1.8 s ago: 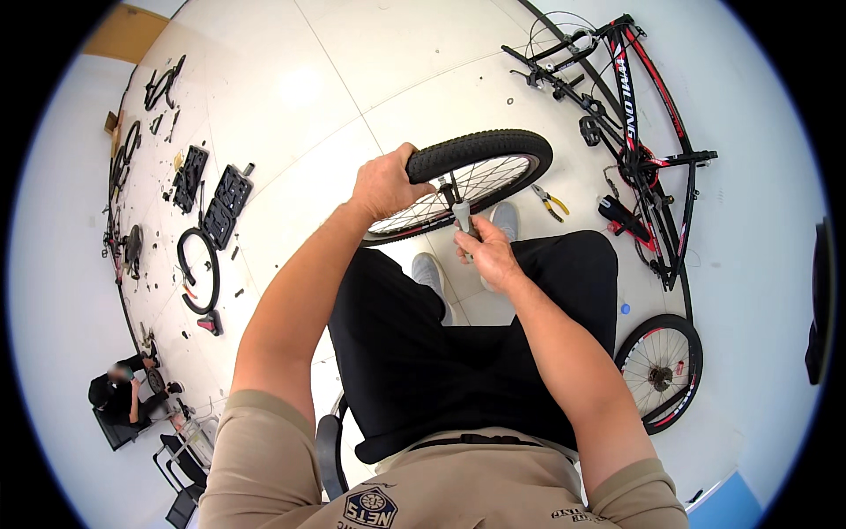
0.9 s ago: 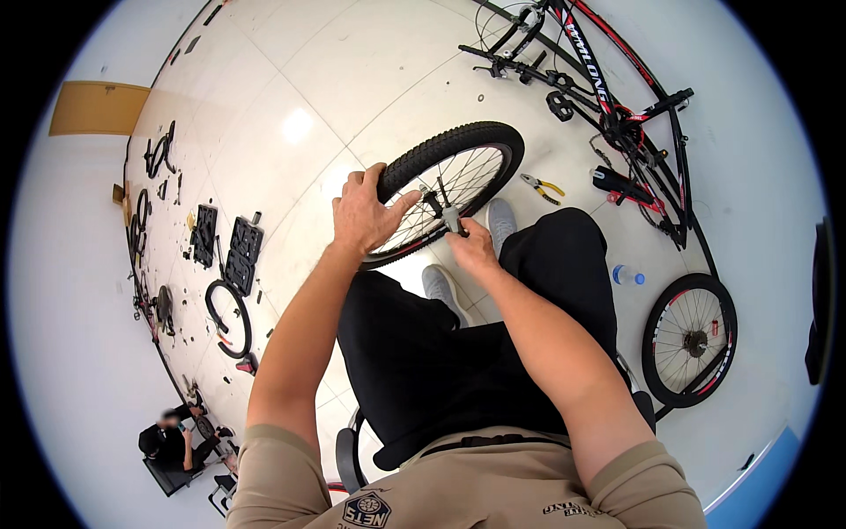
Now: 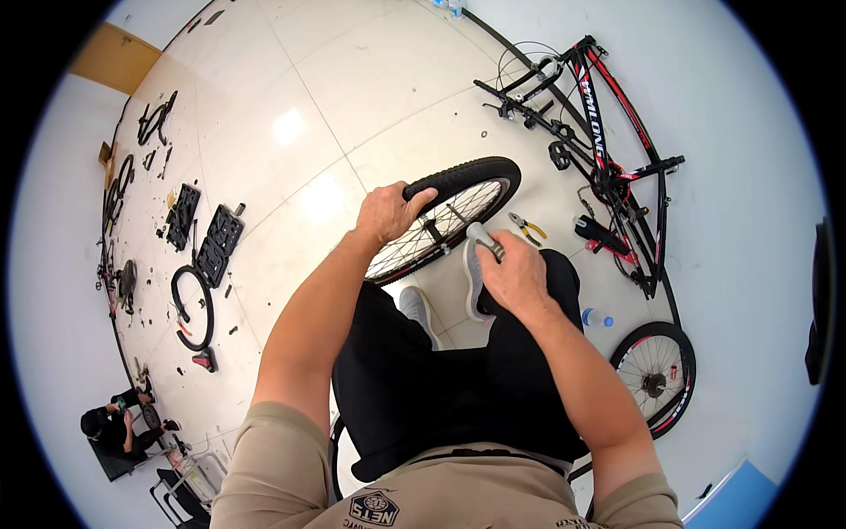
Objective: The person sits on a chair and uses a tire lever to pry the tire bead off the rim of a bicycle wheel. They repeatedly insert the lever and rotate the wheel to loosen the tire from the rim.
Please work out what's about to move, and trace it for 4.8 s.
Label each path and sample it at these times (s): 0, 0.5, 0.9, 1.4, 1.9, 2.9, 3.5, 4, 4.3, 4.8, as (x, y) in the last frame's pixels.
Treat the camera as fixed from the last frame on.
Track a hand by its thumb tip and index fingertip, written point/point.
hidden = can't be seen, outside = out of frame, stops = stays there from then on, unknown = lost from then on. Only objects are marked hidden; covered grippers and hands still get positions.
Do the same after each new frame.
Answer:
gray-handled screwdriver used as tire lever: (477, 233) (475, 218) (471, 213) (464, 209) (463, 208) (446, 211) (433, 202) (431, 217) (438, 232) (433, 232)
left hand: (434, 194)/(405, 205) (433, 193)/(415, 206) (434, 190)/(419, 208) (434, 189)/(420, 208) (427, 183)/(417, 204) (393, 218)/(384, 193) (397, 214)/(388, 194) (403, 218)/(394, 199) (402, 220)/(388, 198) (409, 231)/(385, 205)
right hand: (481, 249)/(489, 235) (486, 229)/(485, 212) (485, 221)/(483, 207) (481, 216)/(477, 204) (477, 218)/(475, 203) (460, 222)/(459, 211) (453, 204)/(455, 202) (443, 232)/(445, 225) (440, 250)/(444, 222) (431, 243)/(439, 233)

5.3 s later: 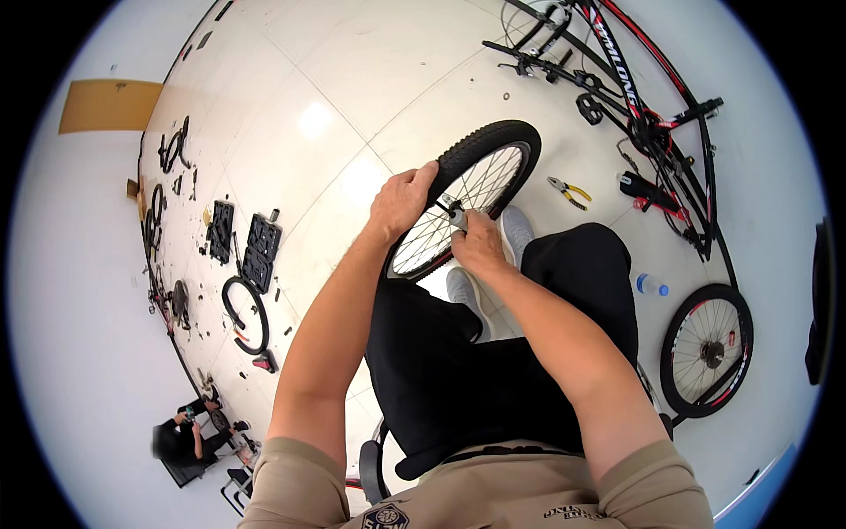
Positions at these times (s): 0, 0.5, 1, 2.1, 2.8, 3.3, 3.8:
bicycle wheel with knobby black tire: (460, 201) (467, 203) (450, 199) (457, 200) (452, 205) (450, 204) (440, 205)
gray-handled screwdriver used as tire lever: (457, 217) (442, 231) (441, 219) (451, 221) (451, 226) (442, 232) (450, 228)
left hand: (432, 161)/(426, 193) (441, 158)/(431, 199) (413, 150)/(416, 191) (423, 197)/(392, 186) (415, 198)/(398, 194) (408, 197)/(394, 193) (412, 188)/(399, 186)
right hand: (455, 230)/(464, 220) (435, 244)/(427, 239) (446, 231)/(442, 219) (450, 231)/(455, 220) (445, 234)/(452, 232) (442, 246)/(444, 242) (443, 236)/(454, 244)

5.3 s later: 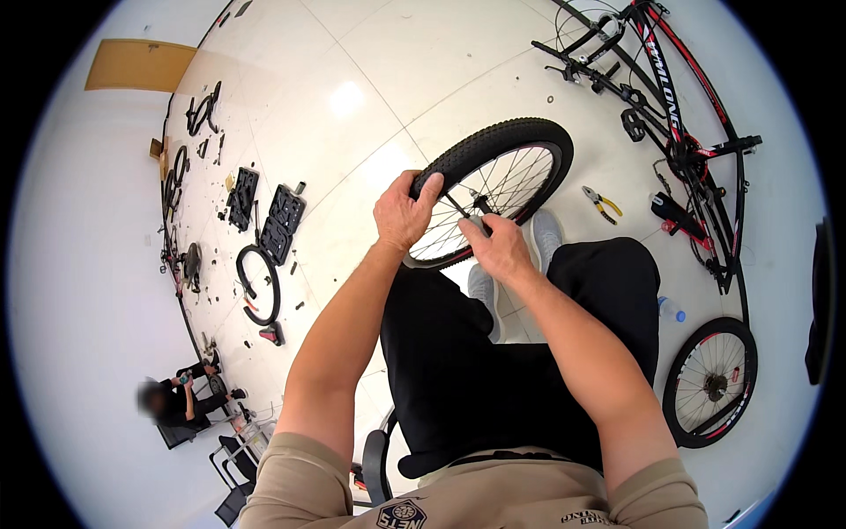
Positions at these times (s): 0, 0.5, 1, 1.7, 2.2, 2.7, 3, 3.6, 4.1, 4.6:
bicycle wheel with knobby black tire: (482, 196) (487, 195) (478, 194) (467, 195) (467, 200) (469, 202) (466, 200) (473, 195) (454, 204) (463, 197)
gray-handled screwdriver used as tire lever: (473, 221) (471, 220) (471, 215) (511, 200) (555, 158) (461, 146) (459, 130) (508, 114) (577, 144) (605, 144)
left hand: (440, 177)/(423, 182) (449, 170)/(423, 189) (438, 163)/(424, 189) (433, 165)/(427, 189) (428, 174)/(420, 198) (445, 171)/(434, 193) (432, 162)/(429, 179) (424, 234)/(407, 226) (420, 193)/(399, 180) (417, 180)/(396, 172)
right hand: (461, 223)/(477, 234) (467, 217)/(476, 245) (466, 218)/(476, 231) (503, 213)/(509, 211) (546, 185)/(555, 173) (470, 166)/(464, 142) (466, 151)/(464, 129) (510, 135)/(507, 111) (559, 152)/(564, 148) (585, 149)/(584, 149)

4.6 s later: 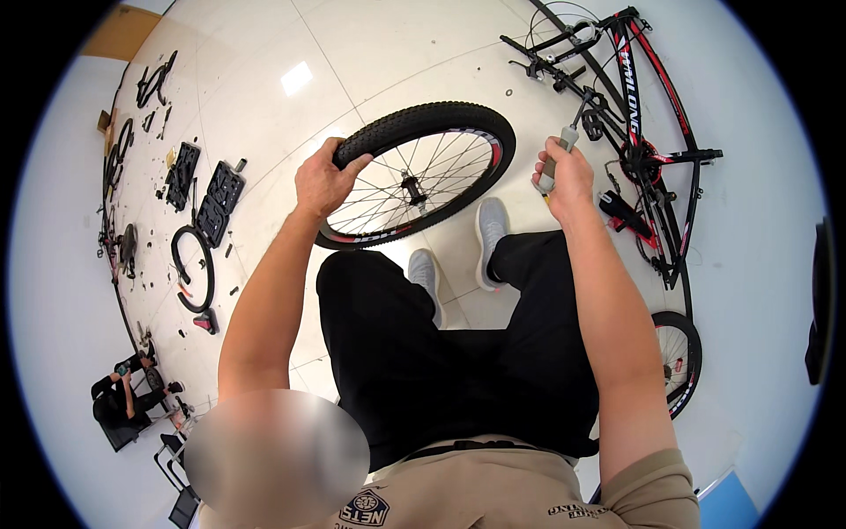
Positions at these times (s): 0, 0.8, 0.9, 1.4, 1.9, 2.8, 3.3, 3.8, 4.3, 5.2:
bicycle wheel with knobby black tire: (415, 179) (419, 176) (420, 171) (444, 138) (461, 135) (445, 139) (414, 165) (399, 170) (415, 183) (415, 181)
gray-handled screwdriver used as tire lever: (567, 139) (548, 135) (545, 135) (548, 136) (553, 140) (551, 136) (545, 144) (526, 135) (520, 131) (508, 131)
left hand: (370, 157)/(347, 148) (377, 156)/(351, 146) (377, 147)/(351, 139) (407, 122)/(379, 110) (420, 165)/(382, 117) (384, 157)/(375, 135) (394, 171)/(386, 105) (331, 194)/(332, 171) (423, 174)/(428, 135) (428, 179)/(393, 160)
right hand: (546, 141)/(544, 141) (531, 140)/(528, 139) (528, 140)/(526, 140) (533, 142)/(530, 140) (536, 144)/(533, 142) (532, 143)/(530, 141) (519, 147)/(519, 149) (510, 147)/(509, 148) (509, 139)/(510, 113) (501, 142)/(505, 117)

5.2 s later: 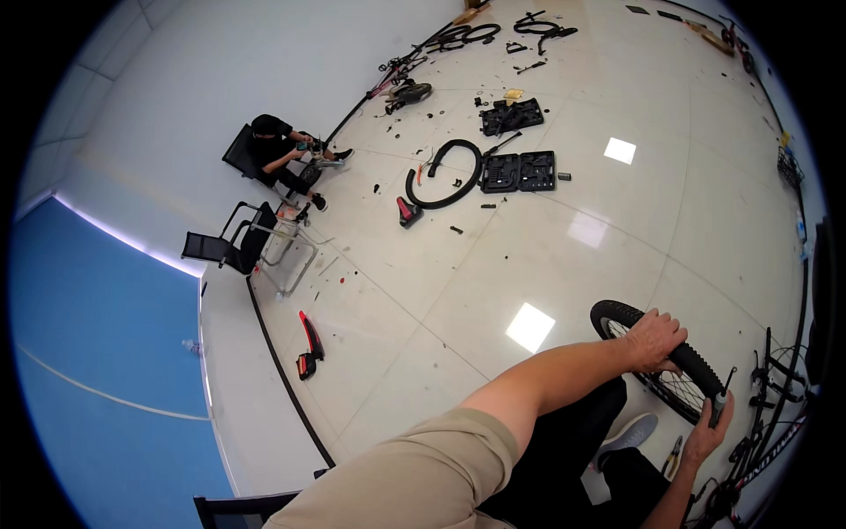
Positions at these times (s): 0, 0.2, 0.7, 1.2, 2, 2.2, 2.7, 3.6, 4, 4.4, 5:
bicycle wheel with knobby black tire: (661, 362) (661, 366) (662, 366) (664, 368) (678, 364) (673, 361) (676, 363) (678, 359) (682, 358) (682, 361) (687, 371)
gray-handled screwdriver used as tire lever: (719, 402) (722, 402) (726, 402) (726, 407) (723, 379) (702, 402) (697, 399) (680, 382) (670, 373) (665, 362) (667, 361)
left hand: (672, 376)/(674, 340) (676, 381)/(676, 344) (679, 380)/(677, 347) (684, 388)/(686, 355) (679, 354)/(667, 330) (679, 351)/(665, 328) (683, 353)/(667, 332) (692, 335)/(669, 321) (698, 335)/(670, 323) (699, 333)/(677, 331) (717, 348)/(678, 346)
right hand: (711, 403)/(727, 392) (713, 404)/(729, 394) (716, 404)/(731, 394) (716, 409)/(731, 399) (711, 380)/(719, 378) (696, 406)/(703, 400) (693, 416)/(701, 405) (668, 397)/(686, 386) (660, 375)/(674, 370) (655, 363)/(659, 354) (656, 370)/(652, 358)

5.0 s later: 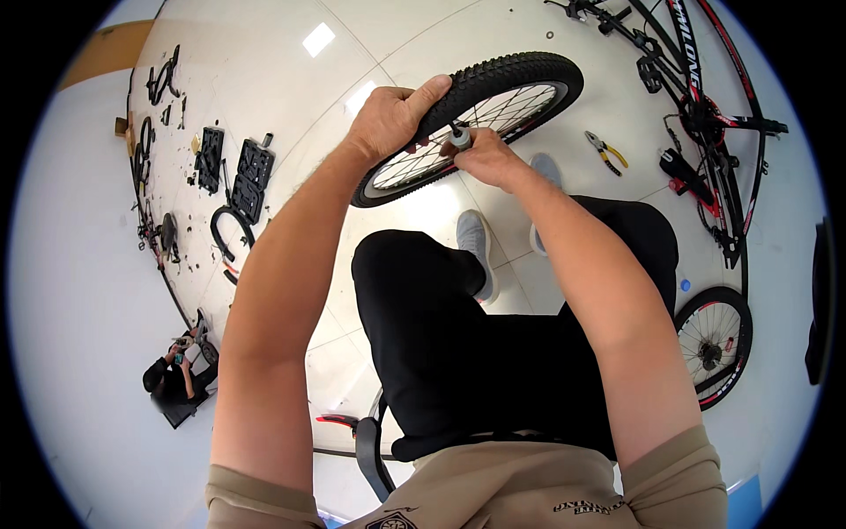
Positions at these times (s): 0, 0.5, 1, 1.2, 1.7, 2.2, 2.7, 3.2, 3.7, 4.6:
bicycle wheel with knobby black tire: (465, 130) (465, 125) (473, 135) (478, 139) (476, 150) (478, 146) (437, 131) (449, 143) (455, 140) (443, 139)
gray-handled screwdriver used as tire lever: (460, 136) (462, 135) (455, 163) (462, 175) (472, 185) (470, 205) (498, 167) (532, 138) (528, 142) (510, 100)
left hand: (449, 77)/(431, 127) (433, 65)/(418, 111) (446, 86)/(431, 126) (453, 100)/(437, 132) (452, 123)/(428, 149) (452, 128)/(431, 148) (374, 98)/(387, 135) (437, 116)/(418, 102) (459, 114)/(421, 105) (454, 100)/(419, 104)
right hand: (460, 156)/(447, 153) (469, 157)/(463, 155) (446, 182)/(444, 183) (454, 195)/(450, 194) (473, 207)/(474, 200) (464, 225)/(461, 227) (492, 197)/(497, 185) (532, 173)/(532, 154) (539, 172)/(542, 145) (532, 115)/(528, 101)

